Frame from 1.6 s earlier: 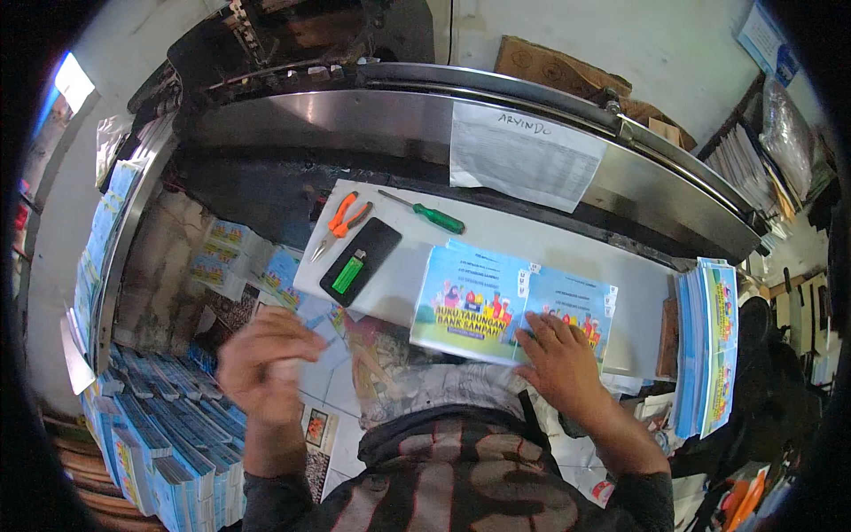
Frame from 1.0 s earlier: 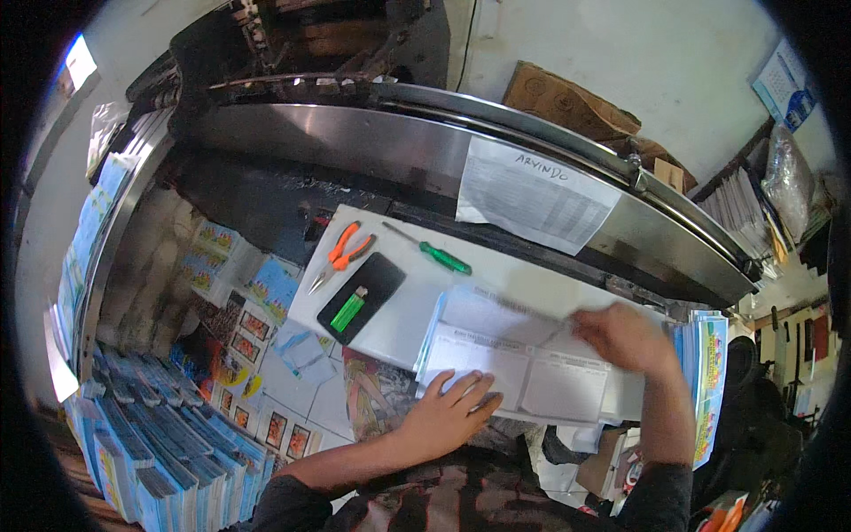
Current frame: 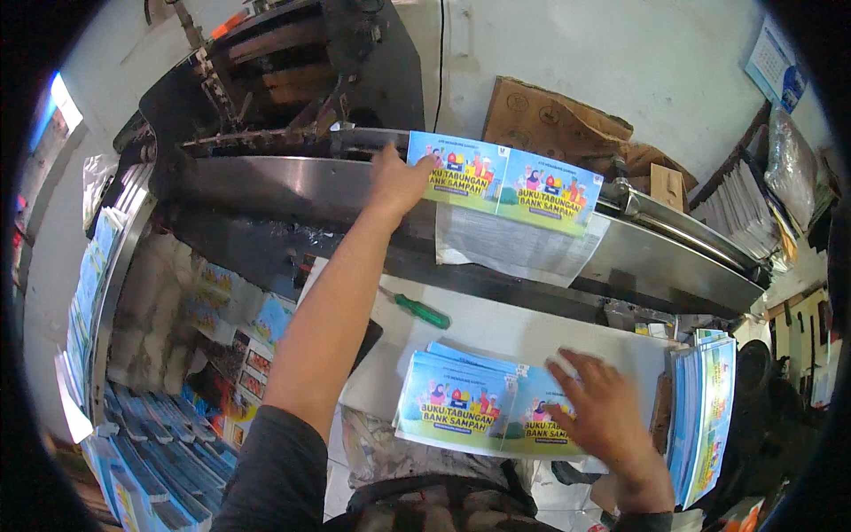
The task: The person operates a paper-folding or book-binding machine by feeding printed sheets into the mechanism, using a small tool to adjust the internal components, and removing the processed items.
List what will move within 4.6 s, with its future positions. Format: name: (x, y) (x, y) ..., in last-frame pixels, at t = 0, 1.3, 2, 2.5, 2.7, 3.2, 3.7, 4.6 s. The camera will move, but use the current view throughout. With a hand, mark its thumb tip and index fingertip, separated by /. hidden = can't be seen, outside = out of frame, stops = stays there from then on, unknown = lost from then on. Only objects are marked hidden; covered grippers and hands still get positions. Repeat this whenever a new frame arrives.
blue printed booklet: (504, 182) (284, 158) (284, 158) (284, 158) (284, 158) (284, 158) (284, 158) hidden
blue printed booklet: (503, 407) (540, 121) (476, 170) outside (489, 168) (512, 179) (478, 172) (478, 172)
blue printed booklet: hidden (499, 401) (499, 401) (499, 401) (499, 401) (499, 401) (493, 397) (460, 44)
left hand: (429, 157)/(396, 147) (317, 279)/(329, 300) (307, 284)/(315, 302) (305, 286)/(314, 305) (298, 285)/(294, 291) (438, 158)/(413, 145) (303, 257)/(296, 251) (305, 293)/(311, 308)
right hand: (546, 414)/(553, 366) (658, 135)/(633, 99) (494, 218)/(477, 158) (559, 36)/(543, 3) (507, 205)/(487, 176) (561, 382)/(562, 336) (519, 458)/(521, 414) (569, 111)/(543, 84)

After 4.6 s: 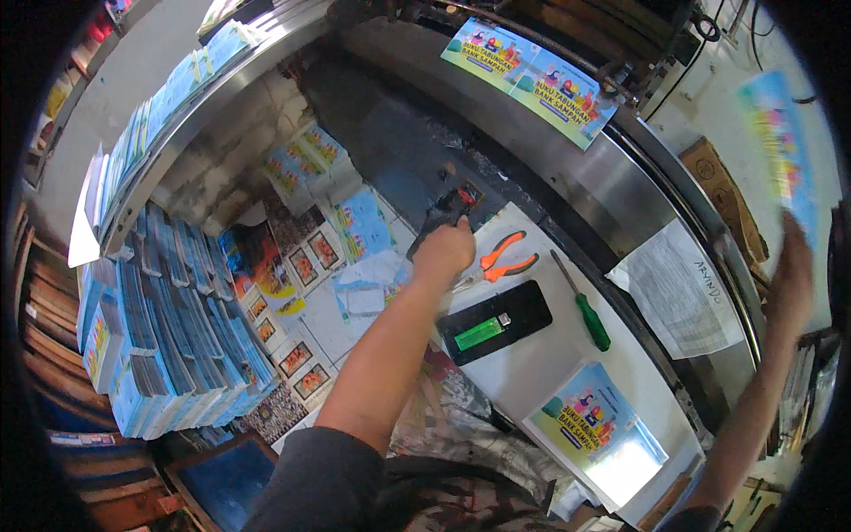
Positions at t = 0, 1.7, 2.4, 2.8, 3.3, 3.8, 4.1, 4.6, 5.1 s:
blue printed booklet: (782, 153) (537, 77) (537, 77) (537, 77) (537, 77) hidden hidden hidden hidden
blue printed booklet: (598, 435) (599, 433) (774, 193) (533, 76) (533, 76) (533, 76) (533, 76) (533, 76) hidden
blue printed booklet: hidden hidden (605, 435) (605, 435) (592, 433) (664, 401) (740, 206) (689, 215) (689, 215)
blue printed booklet: hidden hidden hidden hidden hidden (599, 441) (599, 441) (604, 428) (631, 423)
right hand: (790, 254)/(788, 219) (592, 489)/(616, 457) (784, 294)/(786, 256) (628, 434)/(645, 400) (581, 494)/(612, 456) (735, 434)/(742, 412) (761, 294)/(758, 252) (587, 489)/(619, 444) (694, 449)/(702, 426)

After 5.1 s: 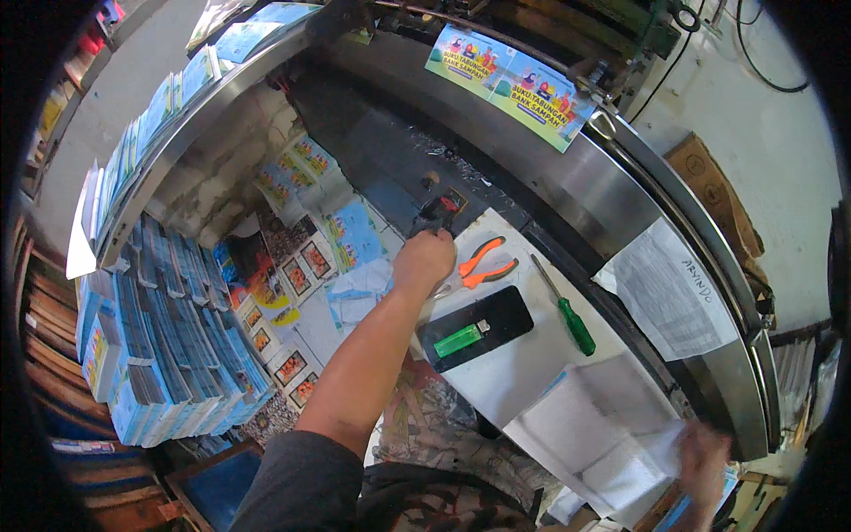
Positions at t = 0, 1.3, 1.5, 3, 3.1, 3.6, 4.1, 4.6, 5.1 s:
blue printed booklet: (612, 428) (509, 83) (509, 83) (509, 83) (509, 83) (509, 83) hidden hidden hidden
blue printed booklet: hidden (588, 442) (601, 429) (773, 151) (722, 203) (509, 84) stops
blue printed booklet: hidden hidden hidden (588, 440) (588, 440) (580, 436) (631, 410) (518, 88) (518, 88)
right hand: (686, 452)/(695, 428) (667, 409)/(665, 378) (634, 477)/(635, 443) (780, 272)/(778, 230) (742, 280)/(737, 247) (569, 490)/(599, 445) (704, 438)/(705, 421) (684, 326)/(680, 302) (573, 490)/(598, 448)

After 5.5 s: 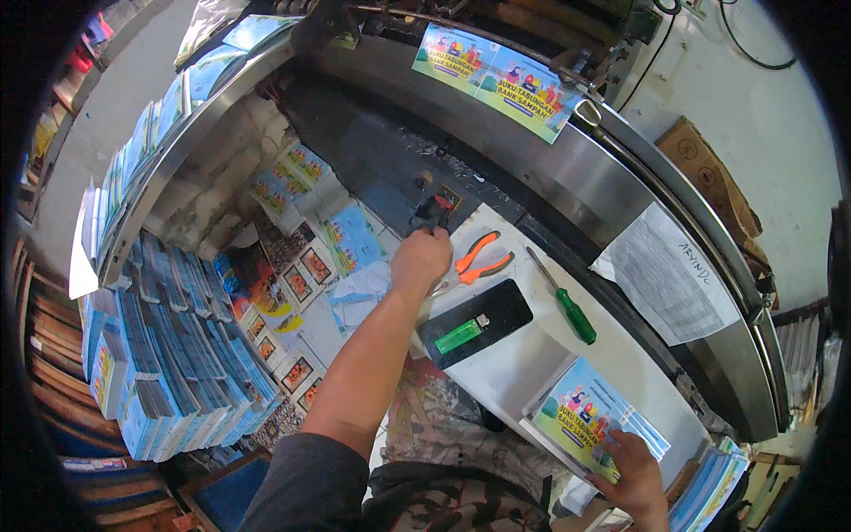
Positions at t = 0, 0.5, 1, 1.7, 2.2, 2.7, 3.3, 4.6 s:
blue printed booklet: (596, 423) (594, 428) (583, 441) (683, 350) (676, 218) (676, 218) (676, 218) hidden
blue printed booklet: hidden hidden hidden (598, 426) (598, 426) (592, 421) (682, 365) (489, 77)
blue printed booklet: hidden hidden hidden hidden hidden hidden (600, 426) (677, 359)
left hand: (437, 230)/(430, 243) (441, 227)/(432, 237) (431, 229)/(414, 234) (424, 233)/(414, 236) (425, 231)/(415, 240) (433, 230)/(427, 241) stops
right hand: (592, 483)/(607, 445) (575, 490)/(603, 449) (568, 492)/(593, 458) (753, 389)/(752, 367) (658, 339)/(657, 319) (582, 482)/(612, 444) (749, 384)/(752, 371) (750, 387)/(752, 375)

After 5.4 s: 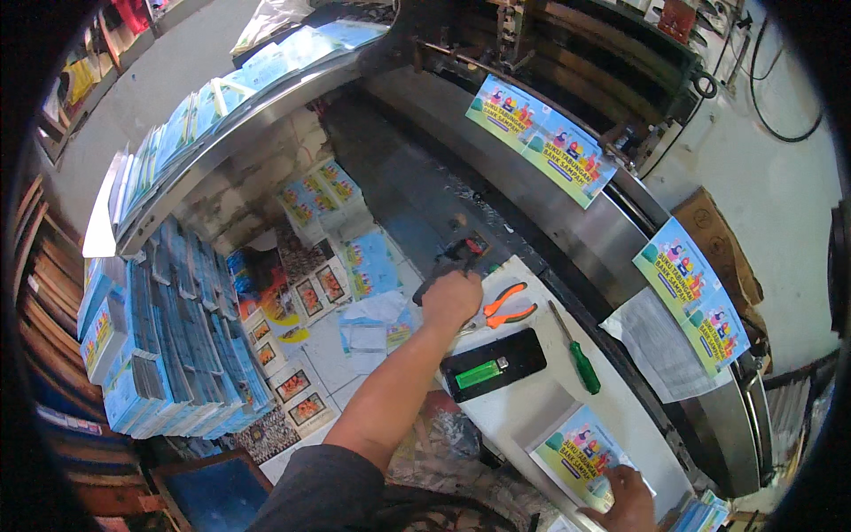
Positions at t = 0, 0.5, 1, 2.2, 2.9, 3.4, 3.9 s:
blue printed booklet: (589, 463) (594, 456) (740, 231) (539, 137) (539, 137) (539, 137) hidden
blue printed booklet: hidden hidden (592, 464) (603, 459) (685, 276) stops
right hand: (592, 500)/(610, 473) (607, 503)/(619, 475) (750, 309)/(750, 278) (629, 498)/(639, 484) (680, 359)/(679, 338) (601, 458)/(607, 448) (595, 457)/(603, 449)

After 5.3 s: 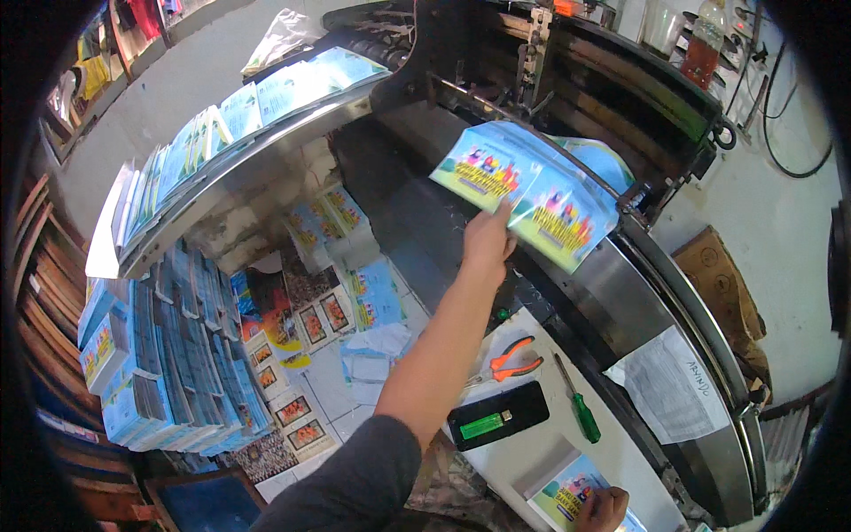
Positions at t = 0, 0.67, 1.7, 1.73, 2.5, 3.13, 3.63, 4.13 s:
blue printed booklet: (528, 190) (526, 502) outside outside (639, 337) (677, 324) (677, 324) (552, 188)
left hand: (504, 200)/(505, 209) outside/(523, 519) outside outside (333, 430)/(376, 419) (457, 319)/(464, 319) (517, 187)/(514, 204) (517, 173)/(521, 180)
right hand: (592, 493)/(600, 492) (588, 509)/(609, 477) outside outside (729, 400)/(738, 365) (659, 476)/(677, 455) (659, 503)/(673, 491) (652, 505)/(672, 488)

